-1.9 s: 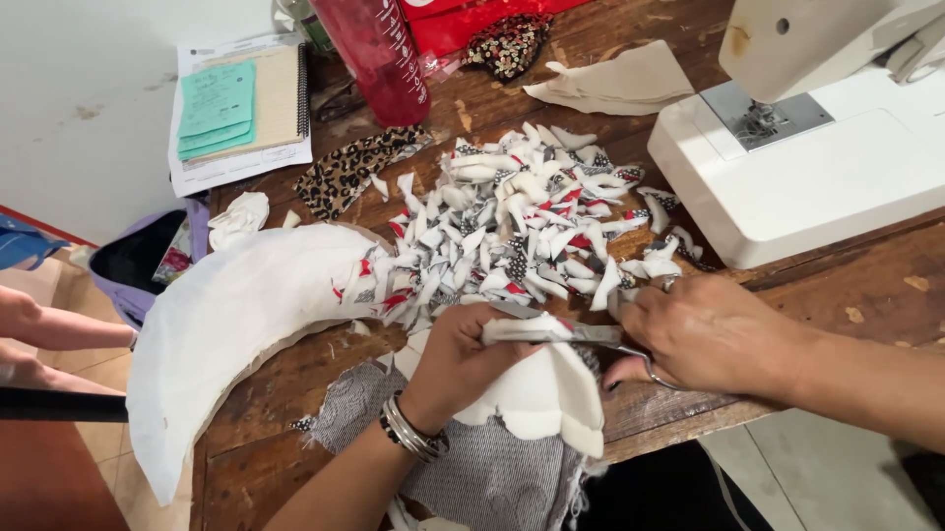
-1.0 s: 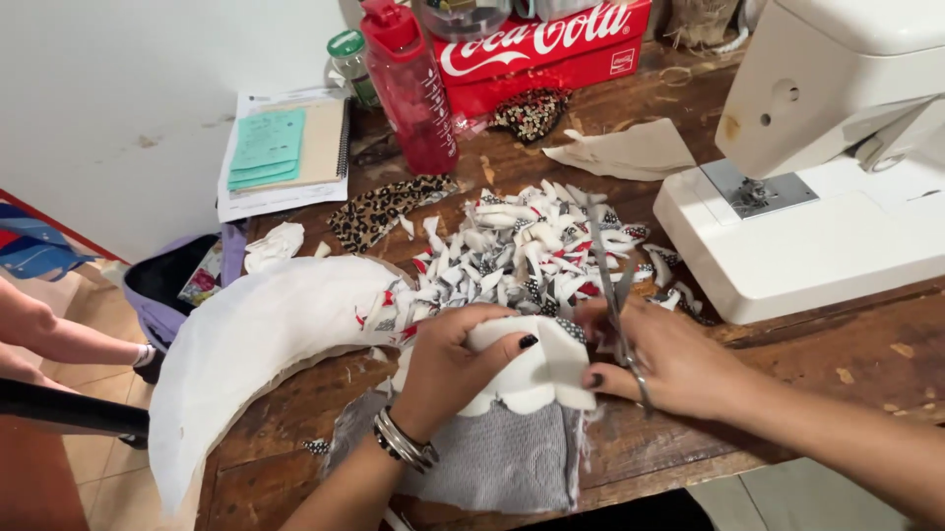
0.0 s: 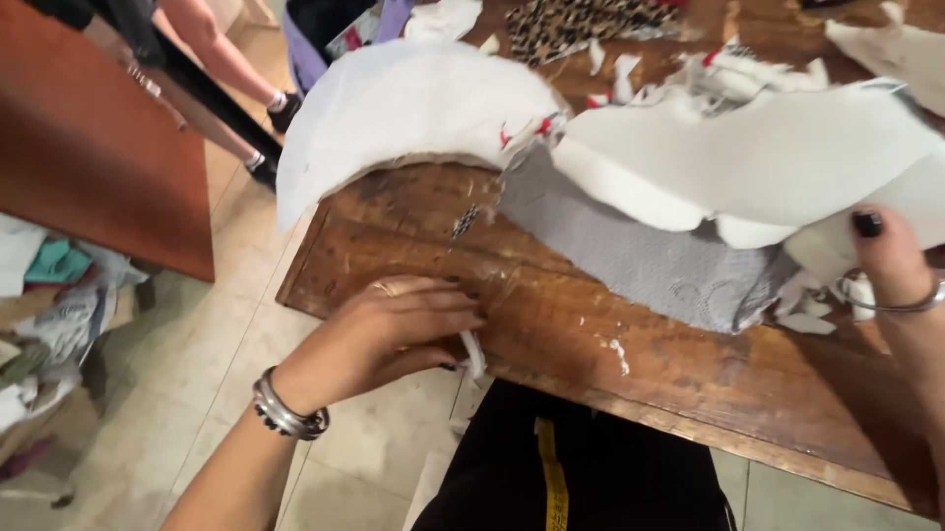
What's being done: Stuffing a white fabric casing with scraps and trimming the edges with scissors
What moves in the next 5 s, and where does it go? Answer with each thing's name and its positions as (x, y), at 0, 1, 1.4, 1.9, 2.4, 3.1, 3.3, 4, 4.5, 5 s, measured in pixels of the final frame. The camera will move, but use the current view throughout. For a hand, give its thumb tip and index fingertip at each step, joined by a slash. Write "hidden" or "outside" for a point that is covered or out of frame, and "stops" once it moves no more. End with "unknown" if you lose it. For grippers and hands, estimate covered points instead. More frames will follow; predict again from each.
large metal scissors: (918, 299) (847, 195) (801, 209) (850, 196) (848, 215) outside outside (939, 203) (807, 328) (793, 309)
layered patterned fabric with white padding: (709, 192) (636, 272) (635, 273) (625, 272) (640, 257) (655, 279) (644, 252) (637, 286) (612, 313) (607, 320)
small white fabric strip: (472, 351) (803, 107) (784, 150) hidden hidden hidden hidden hidden hidden hidden
left hand: (458, 359)/(481, 318) (796, 122)/(813, 105) (800, 136)/(806, 124) (783, 135)/(808, 86) (808, 158)/(810, 136) (710, 282)/(757, 207) (712, 251)/(734, 195) (700, 232)/(690, 213) (684, 262)/(690, 191) (688, 269)/(710, 239)
right hand: (837, 231)/(897, 210) (774, 258)/(781, 245) (757, 267)/(781, 280) (831, 228)/(787, 274) (757, 262)/(773, 248) (803, 259)/(795, 198) (798, 267)/(787, 225) (866, 253)/(837, 252) (754, 371)/(795, 271) (757, 371)/(817, 363)

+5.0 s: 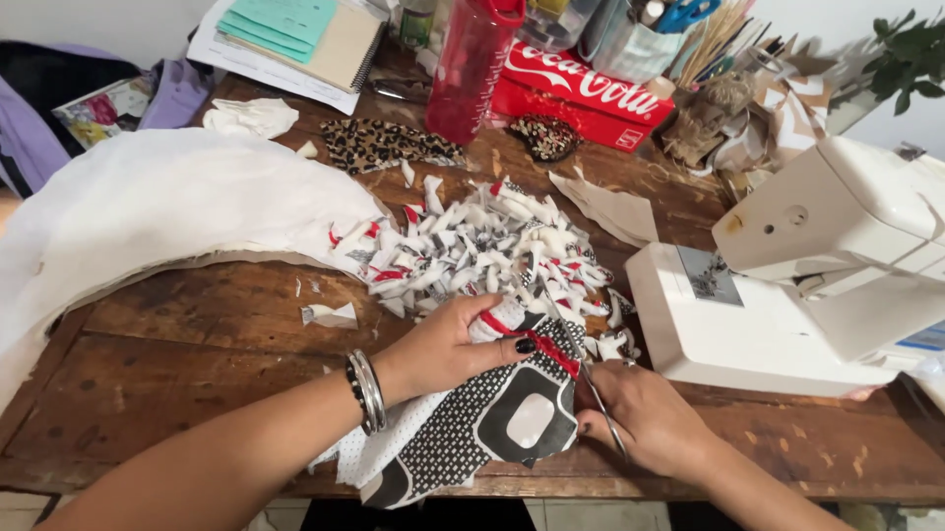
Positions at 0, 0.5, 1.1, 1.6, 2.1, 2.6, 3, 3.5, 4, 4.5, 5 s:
large metal scissors: (583, 369) (599, 381) (584, 397) (588, 367) (569, 382) (573, 381) (558, 380) (548, 377) (558, 388) (555, 387) (616, 336)
layered patterned fabric with white padding: (475, 406) (477, 398) (480, 419) (472, 407) (467, 420) (474, 422) (471, 426) (484, 426) (484, 431) (483, 432) (501, 384)
left hand: (528, 350)/(532, 324) (522, 326)/(498, 281) (532, 363)/(533, 359) (523, 334)/(523, 326) (531, 363)/(530, 364) (529, 353)/(536, 350) (528, 362)/(503, 382) (539, 372)/(527, 393) (535, 368)/(501, 394) (541, 363)/(501, 388) (542, 340)/(533, 330)
right hand: (575, 422)/(602, 406) (588, 434)/(615, 405) (565, 434)/(588, 407) (592, 421)/(610, 417) (566, 433)/(605, 408) (565, 430)/(599, 408) (559, 430)/(605, 422) (552, 427)/(581, 420) (560, 424)/(603, 442) (560, 435)/(590, 426) (554, 397)/(558, 373)

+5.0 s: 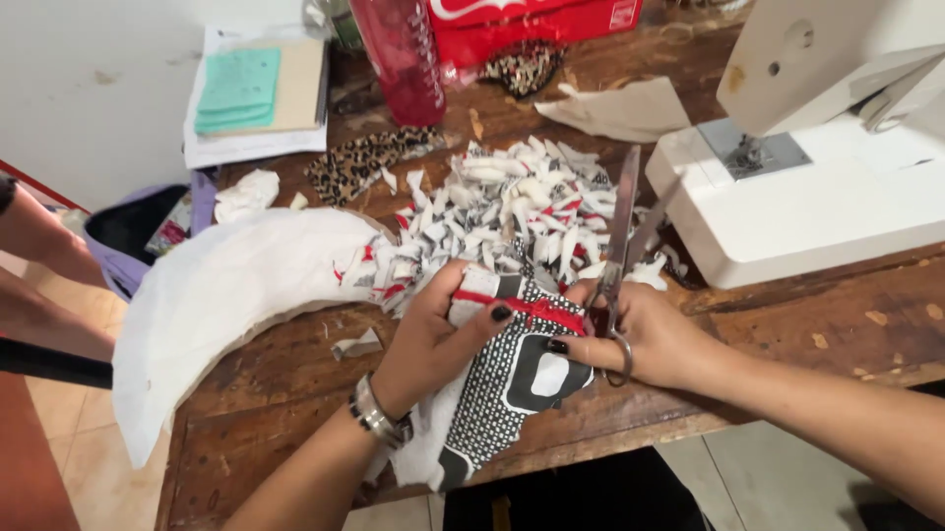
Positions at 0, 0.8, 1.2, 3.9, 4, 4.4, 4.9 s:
large metal scissors: (616, 265) (595, 239) (612, 218) hidden hidden hidden (679, 307)
layered patterned fabric with white padding: (495, 361) (507, 379) (469, 358) hidden hidden hidden (562, 348)
left hand: (505, 310)/(499, 302) (572, 409)/(526, 273) outside unknown
right hand: (563, 354)/(566, 325) (541, 314)/(532, 301) (544, 290)/(540, 261) unknown

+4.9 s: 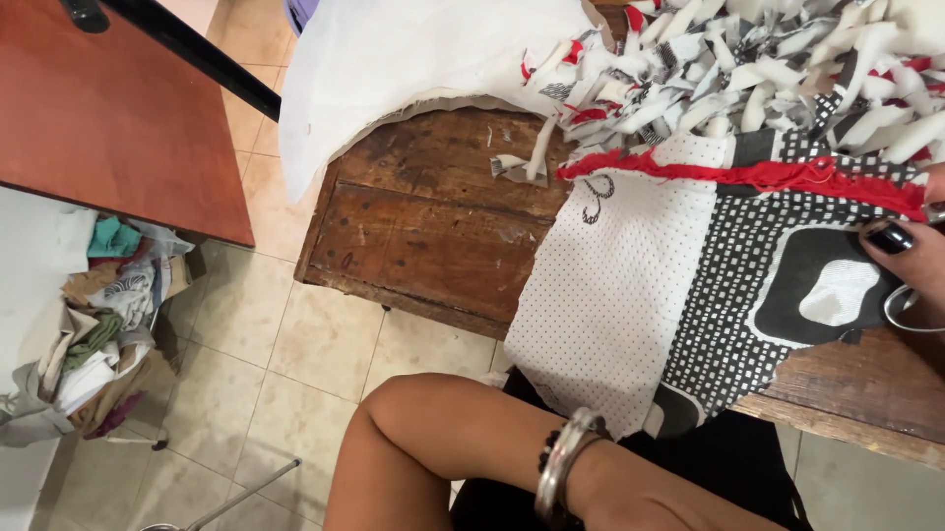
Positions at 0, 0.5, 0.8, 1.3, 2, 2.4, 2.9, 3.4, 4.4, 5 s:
large metal scissors: (912, 295) outside outside hidden outside outside outside outside outside (874, 289)
layered patterned fabric with white padding: (709, 273) (737, 280) (885, 191) outside outside (811, 117) (847, 345) (905, 252) (654, 264) (659, 328)
right hand: (886, 227)/(882, 204) (924, 224)/(923, 179) outside outside outside outside (926, 255)/(939, 189) outside (892, 338)/outside (820, 353)/(944, 350)

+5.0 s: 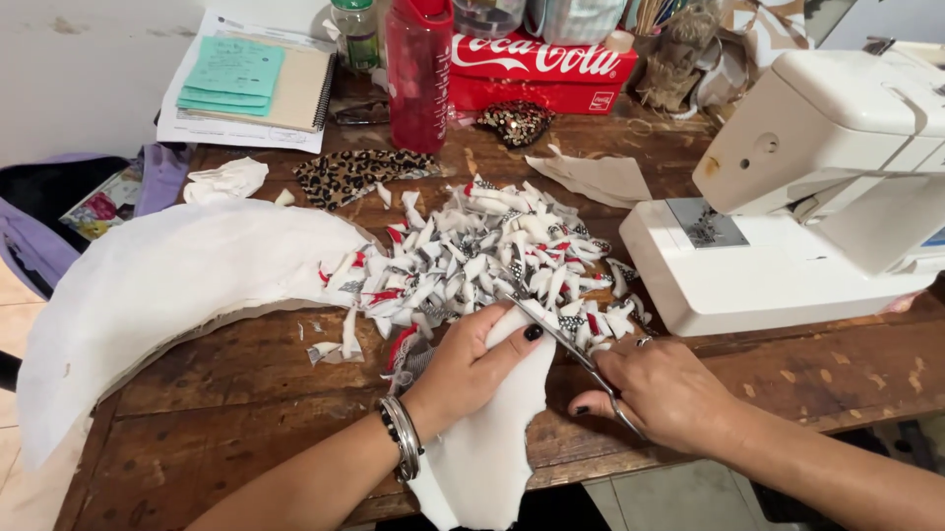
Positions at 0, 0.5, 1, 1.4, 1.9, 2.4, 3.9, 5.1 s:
large metal scissors: (579, 358) (574, 357) (586, 367) (594, 367) (597, 369) (592, 371) (576, 362) (577, 367)
layered patterned fabric with white padding: (484, 420) (483, 425) (475, 437) (474, 435) (476, 439) (474, 439) (481, 415) (480, 423)
left hand: (537, 332)/(551, 310) (543, 346)/(540, 358) (536, 372)/(545, 357) (537, 361)/(534, 360) (540, 364)/(533, 372) (538, 364)/(539, 367) (534, 339)/(535, 331) (533, 346)/(542, 343)
right hand: (574, 406)/(620, 380) (580, 403)/(606, 376) (601, 425)/(624, 352) (602, 412)/(619, 363) (603, 414)/(626, 373) (583, 422)/(599, 364) (572, 410)/(613, 388) (569, 410)/(593, 372)

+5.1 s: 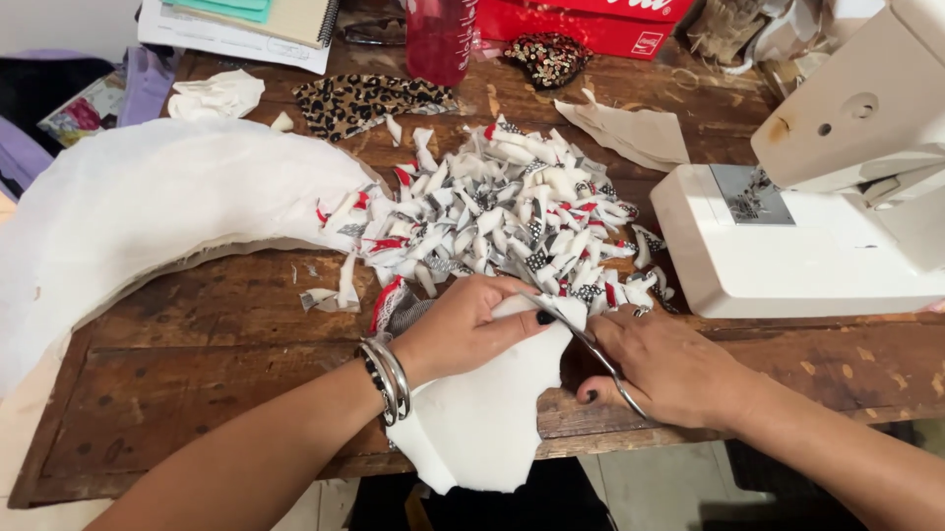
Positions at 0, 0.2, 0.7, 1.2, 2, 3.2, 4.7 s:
large metal scissors: (588, 344) (585, 336) (581, 342) (611, 348) (569, 334) (575, 328) (682, 249)
layered patterned fabric with white padding: (480, 398) (480, 397) (482, 400) (482, 387) (514, 380) (527, 360) (492, 331)
left hand: (547, 322)/(555, 318) (548, 313)/(547, 328) (541, 333)/(537, 350) (542, 316)/(539, 309) (556, 311)/(549, 281) (547, 323)/(522, 264) (397, 291)/(395, 237)
right hand: (575, 390)/(604, 350) (577, 379)/(609, 356) (576, 377)/(609, 361) (589, 372)/(622, 365) (555, 394)/(606, 368) (569, 378)/(603, 367) (605, 317)/(620, 323)

